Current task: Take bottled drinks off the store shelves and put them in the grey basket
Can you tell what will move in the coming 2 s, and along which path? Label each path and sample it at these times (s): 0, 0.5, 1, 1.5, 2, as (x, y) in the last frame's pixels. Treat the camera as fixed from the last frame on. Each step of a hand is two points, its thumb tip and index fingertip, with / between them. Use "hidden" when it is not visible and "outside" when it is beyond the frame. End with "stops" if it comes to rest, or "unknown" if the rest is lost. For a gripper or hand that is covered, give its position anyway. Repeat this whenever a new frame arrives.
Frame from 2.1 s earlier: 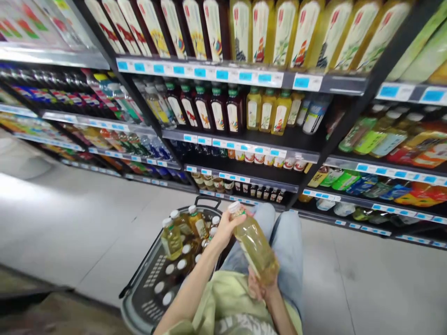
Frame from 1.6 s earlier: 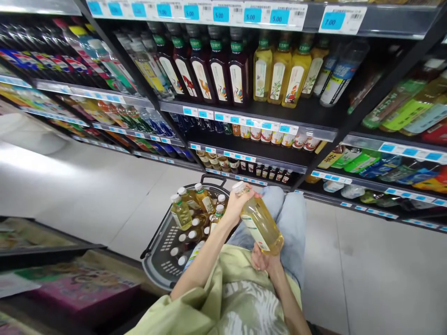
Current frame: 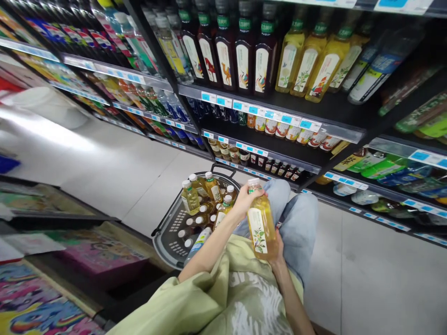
yellow tea bottle with leaf label: (261, 221) (255, 222) (256, 223) (255, 223) (228, 228)
left hand: (266, 190)/(261, 191) (265, 197)/(260, 195) (261, 197)/(259, 194) (260, 194)/(255, 193) (212, 201)/(206, 201)
right hand: (277, 229)/(256, 230) (251, 246)/(259, 225) (251, 241)/(260, 225) (256, 240)/(258, 223) (254, 232)/(247, 228)

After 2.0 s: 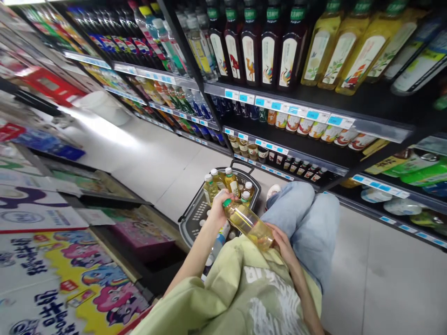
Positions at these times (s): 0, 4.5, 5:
yellow tea bottle with red picture label: (363, 58) (383, 59) (318, 201)
left hand: (233, 195)/(228, 194) (422, 38)/(399, 49) (362, 185)/(341, 186)

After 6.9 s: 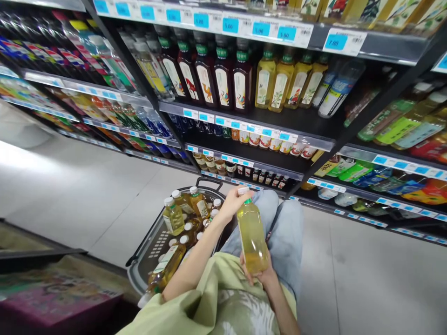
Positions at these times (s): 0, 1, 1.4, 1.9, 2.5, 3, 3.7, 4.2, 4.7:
yellow tea bottle with red picture label: (251, 234) (251, 236) (244, 231) (241, 233) (239, 232) (218, 230) (158, 237) (151, 260) (152, 258)
left hand: (256, 193)/(250, 195) (249, 193)/(245, 196) (255, 195)/(252, 189) (259, 205)/(254, 202) (252, 201)/(245, 202) (206, 201)/(200, 208) (146, 229)/(139, 235) (125, 271)/(119, 283) (130, 268)/(121, 278)
right hand: (259, 240)/(240, 265) (255, 247)/(236, 263) (248, 258)/(238, 249) (231, 267)/(239, 244) (231, 264)/(236, 244) (233, 255)/(237, 236) (239, 248)/(238, 244) stops

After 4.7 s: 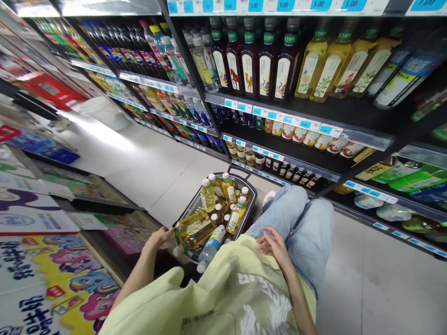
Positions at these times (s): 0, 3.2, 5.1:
yellow tea bottle with leaf label: (330, 70) (330, 79) (284, 233)
left hand: (175, 228)/(169, 233) (360, 69)/(339, 91) (300, 199)/(295, 195)

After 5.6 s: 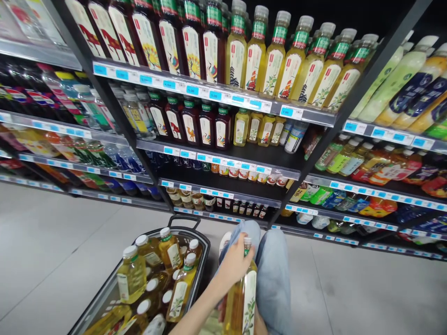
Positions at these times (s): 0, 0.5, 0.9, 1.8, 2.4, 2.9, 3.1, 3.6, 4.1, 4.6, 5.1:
yellow tea bottle with leaf label: (242, 298) (235, 301) (236, 302) (215, 303) (168, 251) (179, 243) (180, 242) (182, 246) (183, 247) (188, 258) (183, 253)
left hand: (251, 246)/(249, 239) (243, 244)/(239, 240) (247, 247)/(241, 245) (202, 263)/(194, 264) (164, 241)/(156, 241) (182, 228)/(180, 227) (182, 229)/(180, 227) (186, 233)/(184, 230) (187, 233)/(185, 234) (196, 240)/(194, 240) (191, 243)/(189, 235)

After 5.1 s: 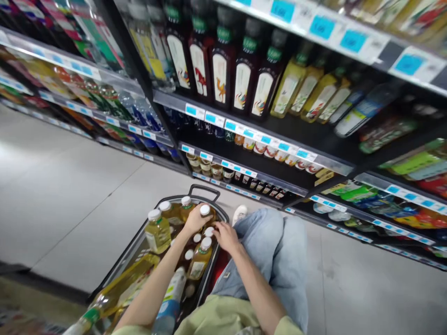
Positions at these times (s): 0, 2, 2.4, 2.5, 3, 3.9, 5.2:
yellow tea bottle with pale flower label: (288, 88) (298, 99) (307, 167) (295, 194) (264, 236) (281, 232) (290, 231)
left hand: (212, 214)/(210, 206) (319, 100)/(314, 100) (365, 164)/(348, 168) (350, 198)/(334, 200) (296, 242)/(290, 233) (307, 226)/(302, 216) (314, 232)/(308, 211)

